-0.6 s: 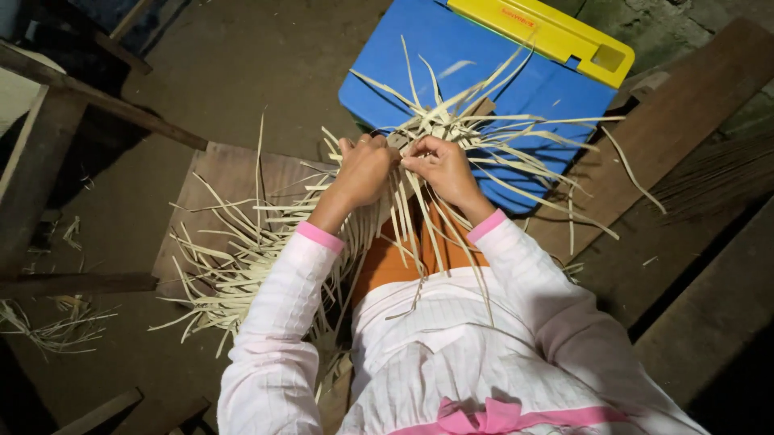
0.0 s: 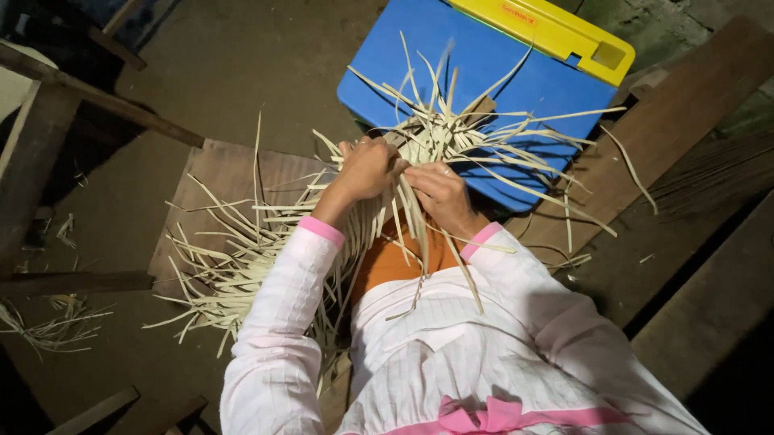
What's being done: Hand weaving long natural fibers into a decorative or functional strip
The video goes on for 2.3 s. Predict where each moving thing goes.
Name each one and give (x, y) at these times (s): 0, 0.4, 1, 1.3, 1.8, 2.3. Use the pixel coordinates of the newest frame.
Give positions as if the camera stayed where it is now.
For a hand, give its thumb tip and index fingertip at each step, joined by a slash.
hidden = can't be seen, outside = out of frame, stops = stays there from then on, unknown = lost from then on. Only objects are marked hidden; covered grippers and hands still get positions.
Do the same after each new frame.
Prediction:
right hand: (410, 180)/(401, 180) (416, 181)/(409, 179) (409, 181)/(409, 176) (407, 181)/(406, 176) (443, 121)/(439, 122) (417, 162)/(413, 152)

